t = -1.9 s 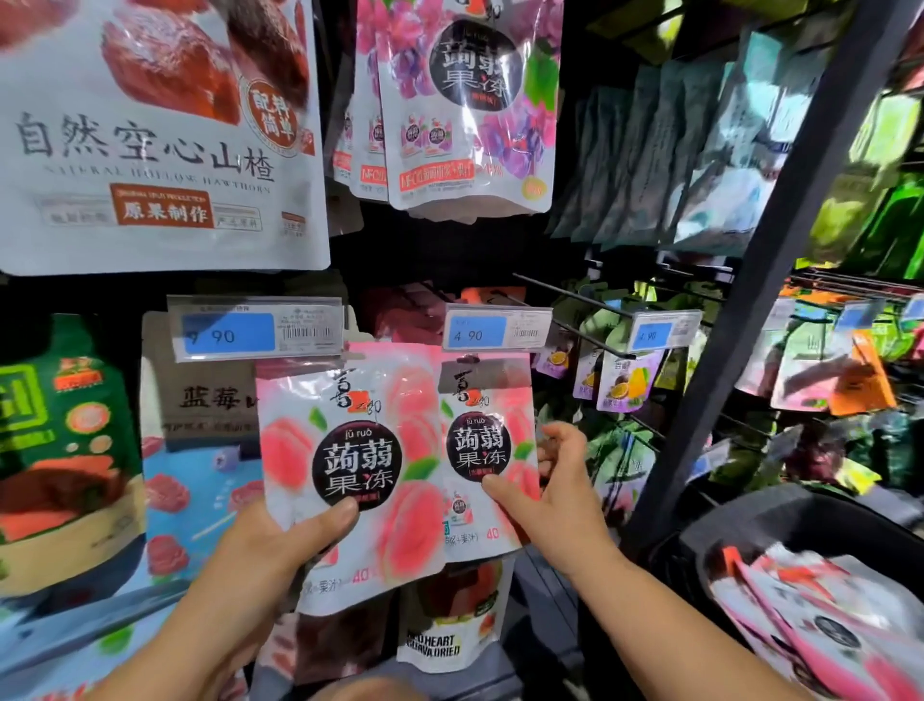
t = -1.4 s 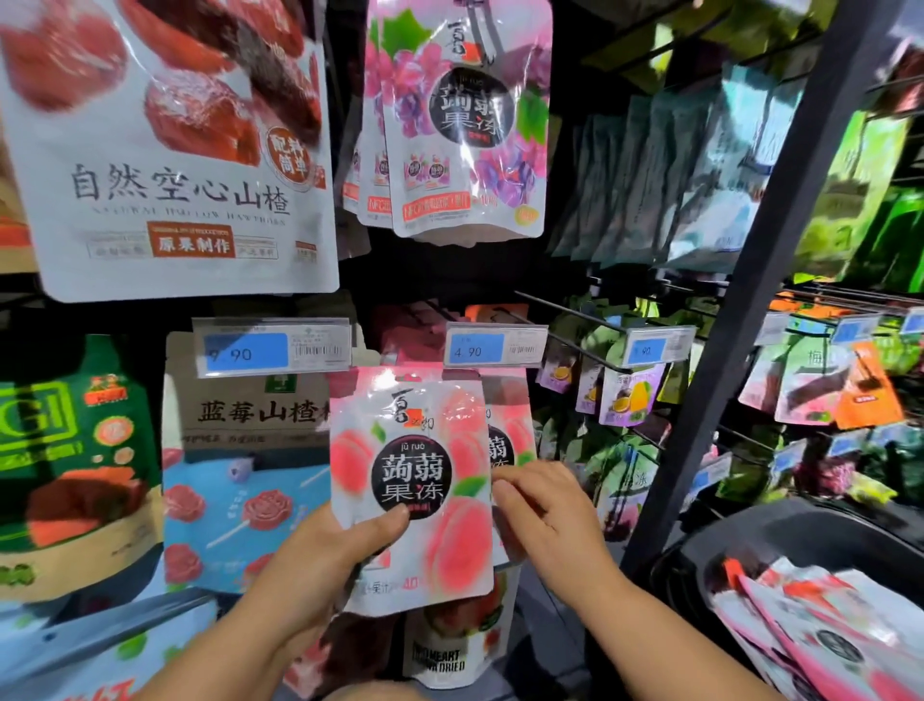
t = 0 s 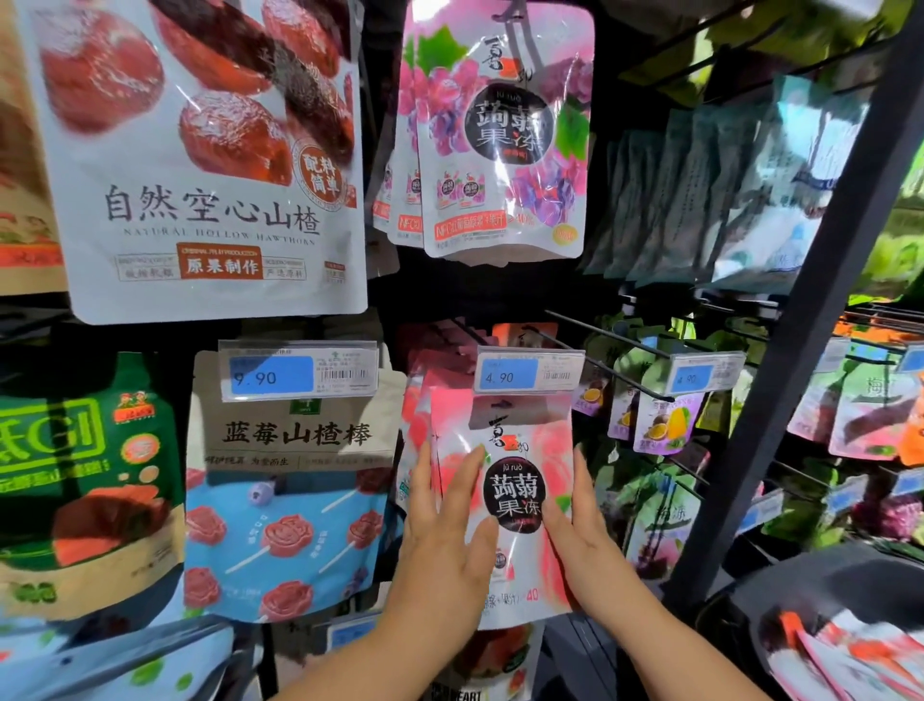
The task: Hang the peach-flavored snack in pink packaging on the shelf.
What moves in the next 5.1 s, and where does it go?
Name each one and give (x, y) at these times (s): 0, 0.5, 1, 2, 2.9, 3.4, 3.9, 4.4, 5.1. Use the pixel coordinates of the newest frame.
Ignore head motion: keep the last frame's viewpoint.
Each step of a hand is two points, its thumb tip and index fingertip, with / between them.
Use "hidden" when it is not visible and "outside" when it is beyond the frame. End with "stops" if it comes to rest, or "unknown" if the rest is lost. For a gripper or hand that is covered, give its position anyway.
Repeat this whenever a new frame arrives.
pink peach jelly pouch: (510, 500) (503, 501) (488, 482) (474, 463) (447, 452) stops
pink peach jelly pouch: hidden hidden hidden hidden hidden outside outside outside (920, 624)
left hand: (500, 513)/(487, 448) (534, 581)/(471, 448) (521, 548)/(461, 430) (496, 502)/(443, 417) (672, 556)/(662, 534) outside outside (885, 669)/(874, 564) (883, 697)/(887, 653)
right hand: (535, 487)/(573, 439) (524, 527)/(564, 445) (504, 497)/(544, 434) (493, 480)/(524, 423) (680, 513)/(668, 503) outside outside outside outside

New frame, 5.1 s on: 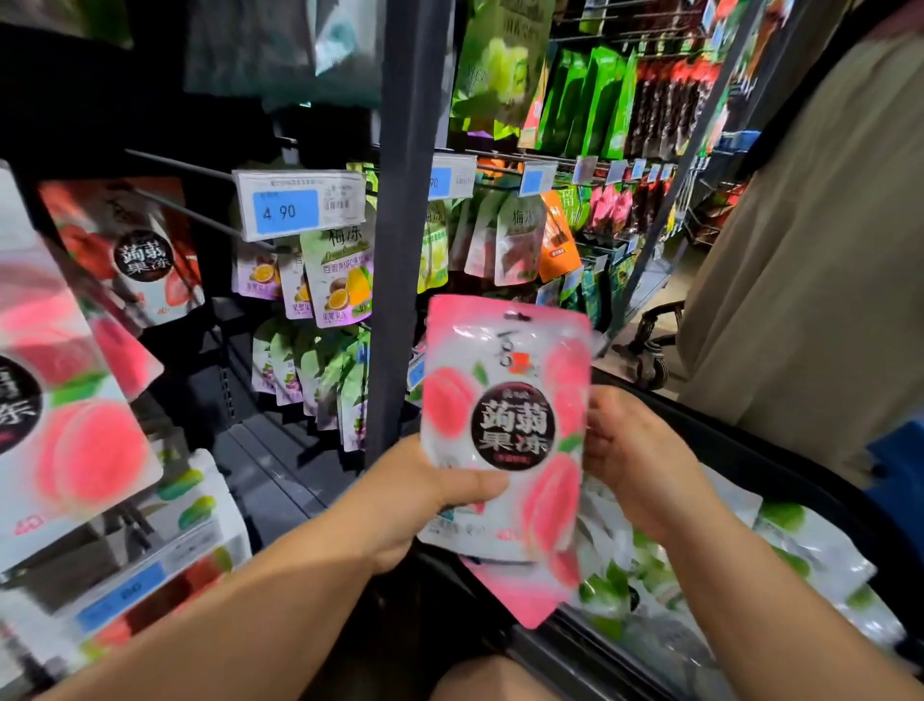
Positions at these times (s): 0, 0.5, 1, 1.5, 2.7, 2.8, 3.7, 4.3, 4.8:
pink peach jelly pouch: (508, 429) (426, 371) (425, 376) (402, 365) (440, 400) (438, 399) (103, 465) outside outside
pink peach jelly pouch: (521, 507) (518, 503) (508, 485) (504, 470) (569, 443) (567, 443) (316, 419) (87, 469) (6, 460)
left hand: (503, 493)/(505, 453) (434, 432)/(435, 407) (434, 439)/(432, 410) (417, 423)/(413, 403) (448, 455)/(443, 423) (445, 453)/(439, 421) (183, 538)/(156, 521) outside outside
right hand: (577, 400)/(559, 411) (539, 568)/(506, 496) (539, 490)/(510, 502) (535, 487)/(514, 488) (563, 523)/(542, 449) (560, 526)/(538, 464) (351, 510)/(354, 390) (140, 526)/(160, 438) (64, 520)/(93, 444)

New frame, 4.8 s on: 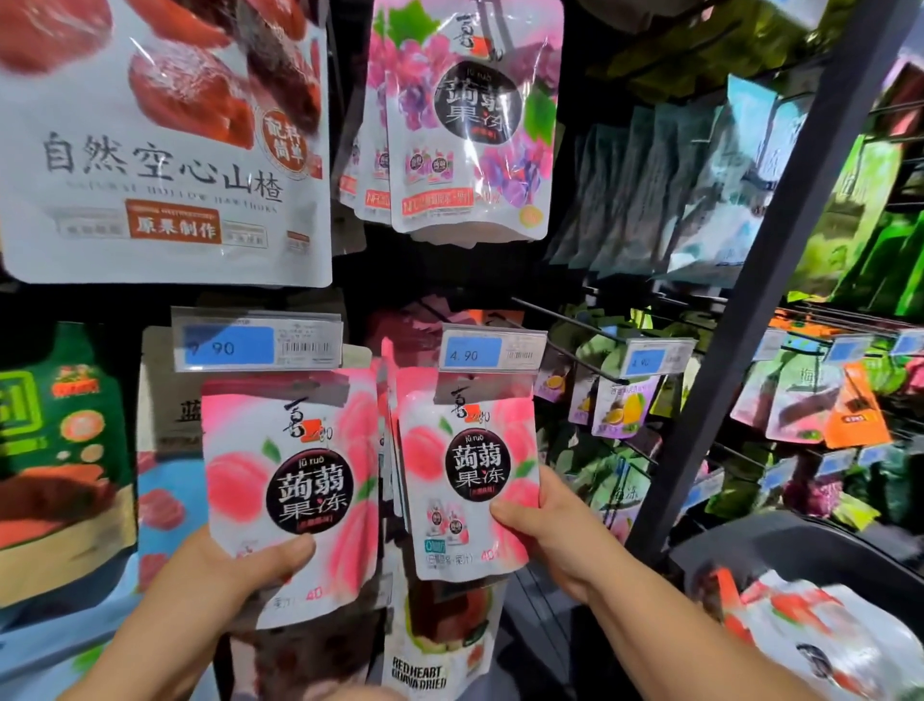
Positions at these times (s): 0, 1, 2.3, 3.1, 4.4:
pink peach jelly pouch: (296, 496) (358, 492) (473, 475) (464, 470) (446, 438)
left hand: (334, 549)/(305, 532) (370, 562)/(363, 510) (443, 496)/(429, 495) (469, 512)/(438, 433) (452, 504)/(403, 417)
right hand: (486, 517)/(487, 476) (469, 497)/(514, 459) (498, 492)/(500, 462) (471, 522)/(499, 436) (447, 479)/(486, 416)

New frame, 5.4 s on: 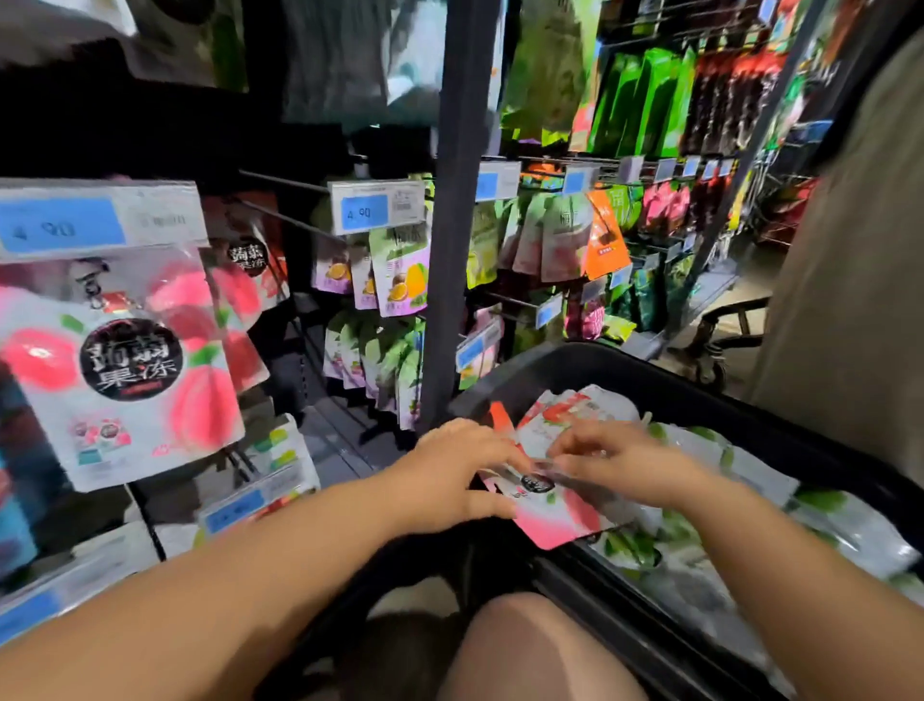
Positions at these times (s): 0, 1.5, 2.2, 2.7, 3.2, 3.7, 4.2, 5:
pink peach jelly pouch: (556, 499) (593, 414) (448, 374) (441, 380) (446, 382) (472, 389) (464, 394) (423, 370)
orange-red strawberry jelly pouch: hidden hidden (527, 469) (526, 457) (559, 428) (576, 383) (528, 410) (510, 410)
left hand: (525, 512)/(531, 471) (555, 462)/(512, 367) (461, 435)/(461, 403) (447, 434)/(447, 406) (454, 434)/(453, 409) (498, 431)/(487, 404) (493, 428)/(489, 403) (485, 427)/(481, 401)
right hand: (555, 466)/(551, 464) (653, 367)/(607, 350) (586, 457)/(578, 449) (542, 477)/(556, 496) (601, 420)/(578, 436) (609, 391)/(578, 391) (522, 433)/(533, 409) (525, 445)/(538, 394)

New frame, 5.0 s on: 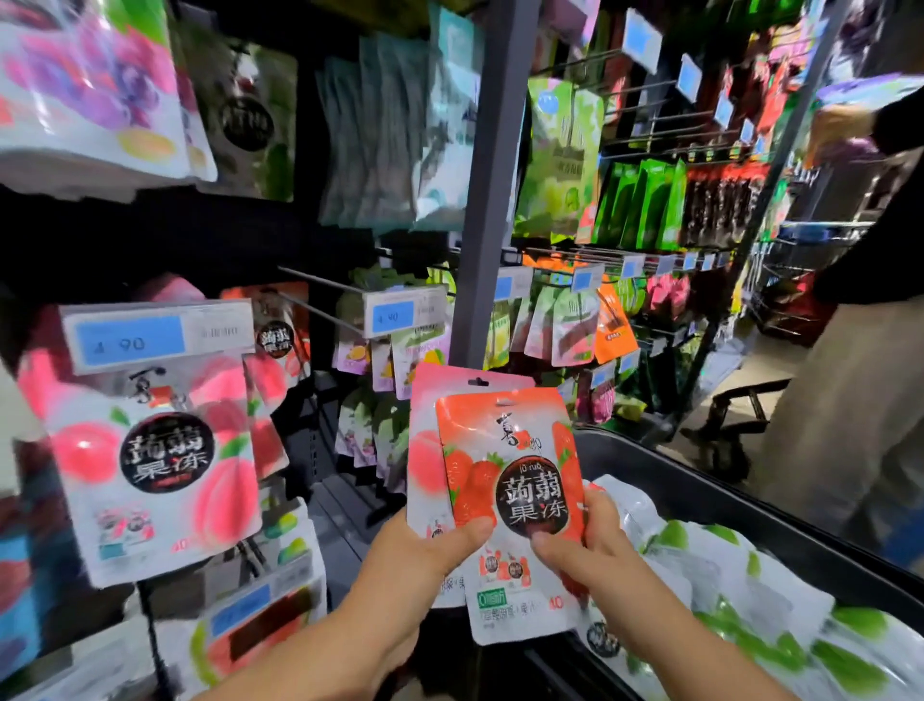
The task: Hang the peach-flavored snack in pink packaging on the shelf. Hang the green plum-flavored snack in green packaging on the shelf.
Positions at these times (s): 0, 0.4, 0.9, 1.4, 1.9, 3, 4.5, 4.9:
pink peach jelly pouch: (430, 463) (291, 467) (150, 515) (173, 500) (179, 492) (120, 482) (221, 479) (221, 479)
orange-red strawberry jelly pouch: (517, 509) (426, 487) (393, 437) (381, 415) (370, 403) (336, 385) stops
left hand: (491, 526)/(487, 496) (388, 510)/(375, 497) (223, 583)/(224, 507) (252, 528)/(230, 510) (257, 529)/(240, 506) (208, 517)/(181, 482) (563, 603)/(555, 599) (565, 597)/(536, 607)
right hand: (532, 549)/(544, 488) (447, 543)/(471, 456) (390, 485)/(428, 427) (389, 451)/(410, 404) (376, 440)/(407, 402) (238, 482)/(237, 453) (618, 581)/(622, 581) (623, 592)/(639, 538)

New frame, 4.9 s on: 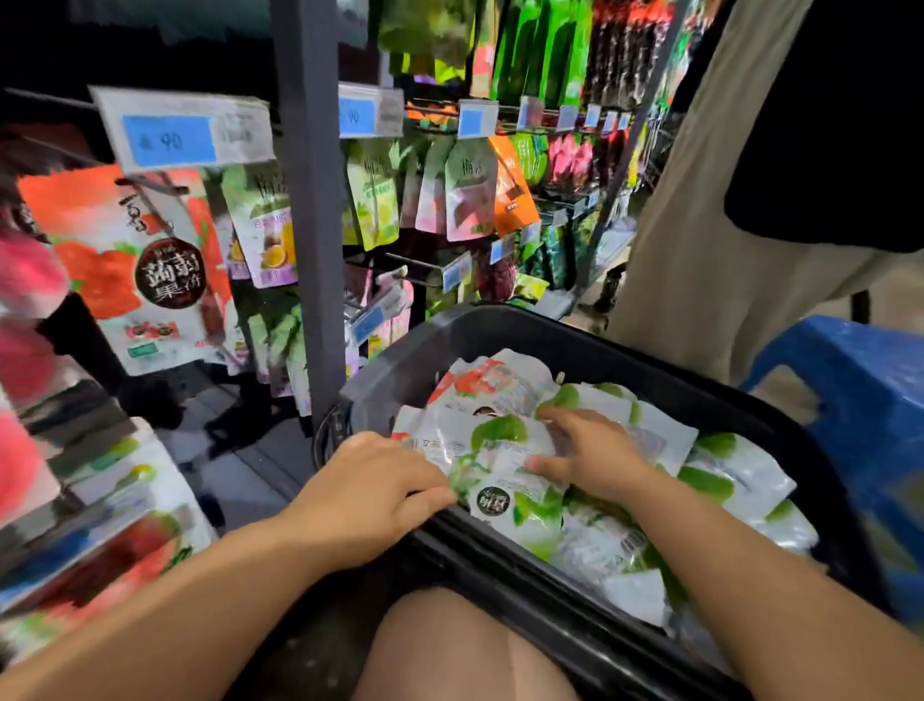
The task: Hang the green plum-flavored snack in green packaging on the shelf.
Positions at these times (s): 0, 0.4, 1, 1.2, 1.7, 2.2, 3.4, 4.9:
green plum jelly pouch: (505, 480) (523, 453) (494, 415) (466, 417) (425, 457) (466, 410) (404, 401) (279, 393)
green plum jelly pouch: (595, 549) (595, 549) (595, 549) (595, 549) hidden hidden (547, 518) (415, 357)
left hand: (455, 482)/(430, 494) (459, 488)/(439, 499) (419, 462)/(469, 423) (407, 428)/(443, 388) (424, 377)/(444, 367) (415, 323)/(409, 333) (423, 461)/(412, 402) (393, 391)/(388, 353)
right hand: (520, 462)/(537, 410) (567, 398)/(574, 409) (556, 388)/(549, 404) (514, 396)/(518, 423) (462, 457)/(466, 452) (542, 402)/(506, 396) (552, 528)/(549, 474) (452, 346)/(478, 320)

